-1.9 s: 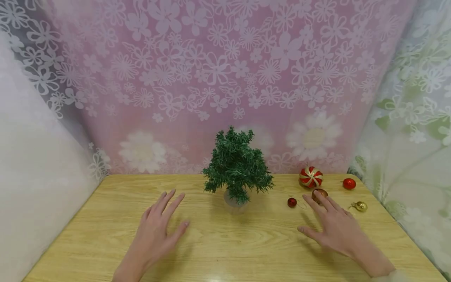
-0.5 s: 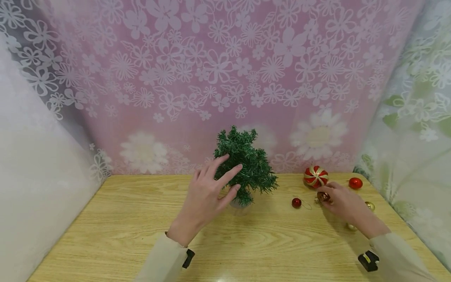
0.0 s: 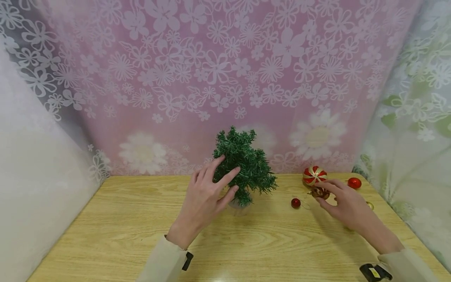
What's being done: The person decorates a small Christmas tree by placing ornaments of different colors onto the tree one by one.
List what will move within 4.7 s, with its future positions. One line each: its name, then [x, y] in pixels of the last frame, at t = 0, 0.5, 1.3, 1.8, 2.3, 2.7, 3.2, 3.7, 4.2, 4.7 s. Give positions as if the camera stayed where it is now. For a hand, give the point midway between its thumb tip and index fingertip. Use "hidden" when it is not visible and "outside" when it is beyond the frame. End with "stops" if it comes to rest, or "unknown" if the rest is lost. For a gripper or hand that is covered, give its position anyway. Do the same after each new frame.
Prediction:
shiny bronze ball ornament: [321, 191] [311, 186] [292, 184] [287, 183] [282, 183] [276, 184] [273, 188] [271, 191] [284, 205] [280, 211]
left hand: [244, 178] [242, 177] [240, 173] [241, 173] [240, 174] [244, 185] [261, 199] [261, 203] [256, 199] [258, 203]
right hand: [320, 193] [312, 189] [296, 188] [290, 187] [285, 186] [279, 188] [278, 193] [275, 198] [277, 206] [269, 207]

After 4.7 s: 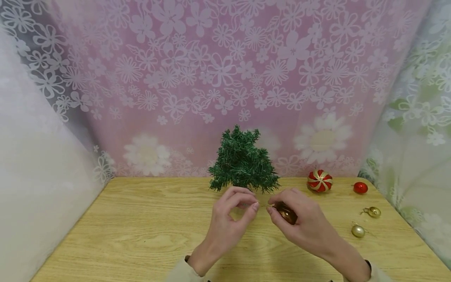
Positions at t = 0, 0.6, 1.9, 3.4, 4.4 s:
shiny bronze ball ornament: [285, 213] [263, 215] [263, 178] [274, 159] [274, 159]
left hand: [263, 205] [261, 208] [256, 157] [224, 172] [219, 168]
right hand: [274, 209] [272, 205] [268, 156] [296, 173] [342, 207]

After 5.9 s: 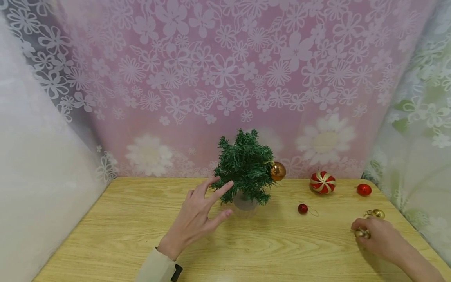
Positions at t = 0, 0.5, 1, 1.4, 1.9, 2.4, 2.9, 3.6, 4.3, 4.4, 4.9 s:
small pale gold ball ornament: [362, 233] [360, 227] [353, 222] [348, 221] [343, 220] [328, 215] [309, 216] [289, 222] [294, 227] [296, 228] [294, 235]
left hand: [237, 196] [248, 200] [260, 203] [264, 199] [268, 196] [262, 200] [265, 209] [279, 229] [273, 226] [270, 223] [270, 221]
right hand: [357, 234] [354, 227] [349, 223] [345, 223] [340, 222] [327, 219] [310, 221] [295, 231] [295, 234] [296, 235] [286, 230]

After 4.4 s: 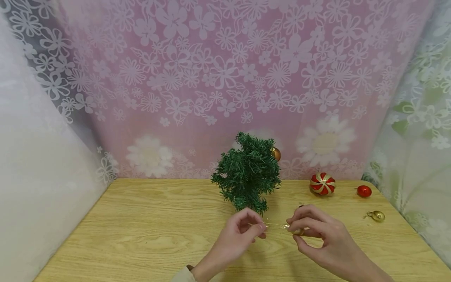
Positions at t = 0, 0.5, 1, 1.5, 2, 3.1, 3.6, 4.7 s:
small pale gold ball ornament: [296, 230] [293, 235] [283, 236] [264, 232] [264, 202] [260, 178] stops
left hand: [269, 224] [270, 222] [266, 223] [263, 218] [259, 187] [254, 166] [257, 159] [255, 163]
right hand: [296, 236] [286, 231] [283, 229] [279, 224] [277, 193] [265, 159] [264, 157] [267, 169]

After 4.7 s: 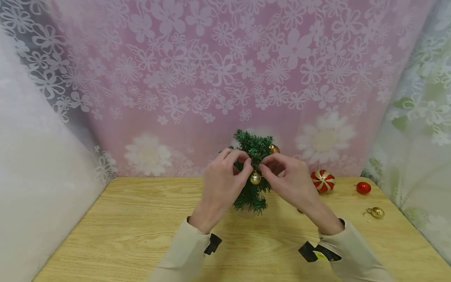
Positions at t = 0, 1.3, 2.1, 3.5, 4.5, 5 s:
small pale gold ball ornament: [255, 178] [271, 162] stops
left hand: [253, 161] [228, 164] [227, 169] [231, 181] [243, 189] [251, 197]
right hand: [266, 167] [324, 179] [322, 183] [318, 183] [328, 182] [326, 181]

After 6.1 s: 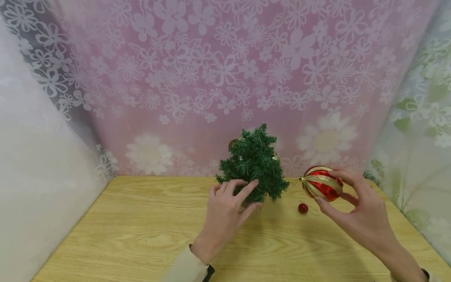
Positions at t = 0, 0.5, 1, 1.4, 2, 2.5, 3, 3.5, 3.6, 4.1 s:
large red and gold striped ornament: [322, 184] [309, 193] [297, 202] [294, 204] [292, 219] [292, 228] [291, 228] [292, 230] [290, 230] [275, 240]
left hand: [264, 194] [264, 195] [270, 205] [265, 207] [268, 212] [270, 217] stops
right hand: [329, 189] [314, 197] [304, 205] [297, 208] [289, 223] [278, 226] [278, 222] [282, 223] [282, 220] [280, 215]

